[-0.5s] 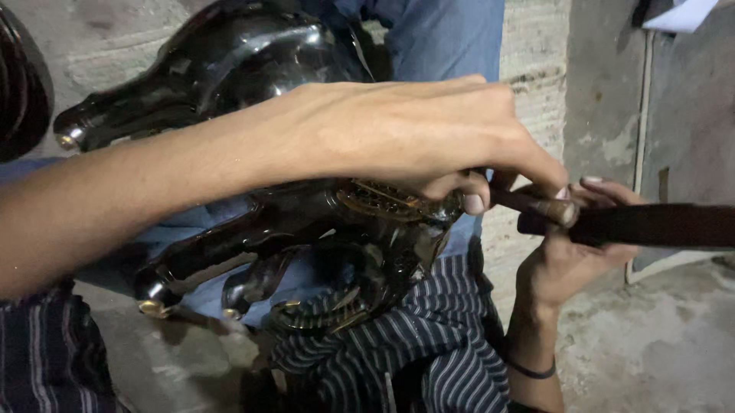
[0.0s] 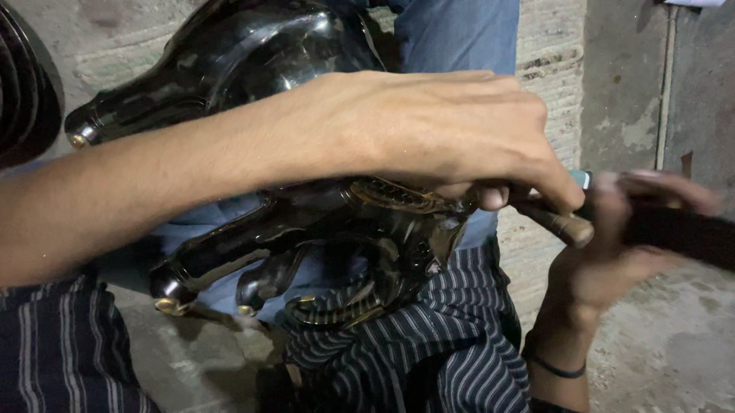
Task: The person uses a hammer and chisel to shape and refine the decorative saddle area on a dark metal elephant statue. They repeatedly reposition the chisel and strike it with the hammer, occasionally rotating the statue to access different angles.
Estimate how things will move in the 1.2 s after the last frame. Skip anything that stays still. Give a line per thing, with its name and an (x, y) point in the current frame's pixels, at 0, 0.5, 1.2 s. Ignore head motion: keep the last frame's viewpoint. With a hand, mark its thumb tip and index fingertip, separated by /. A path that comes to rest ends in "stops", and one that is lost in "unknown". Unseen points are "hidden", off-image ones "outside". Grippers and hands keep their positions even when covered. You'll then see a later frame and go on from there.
chisel with brown handle: (540, 215) (534, 211) (518, 112)
dark wooden hammer: (666, 231) (689, 251) (687, 182)
left hand: (528, 197)/(576, 212) (514, 188)/(577, 208) (494, 126)/(550, 96)
right hand: (609, 187)/(660, 186) (631, 187)/(646, 196) (618, 184)/(677, 158)

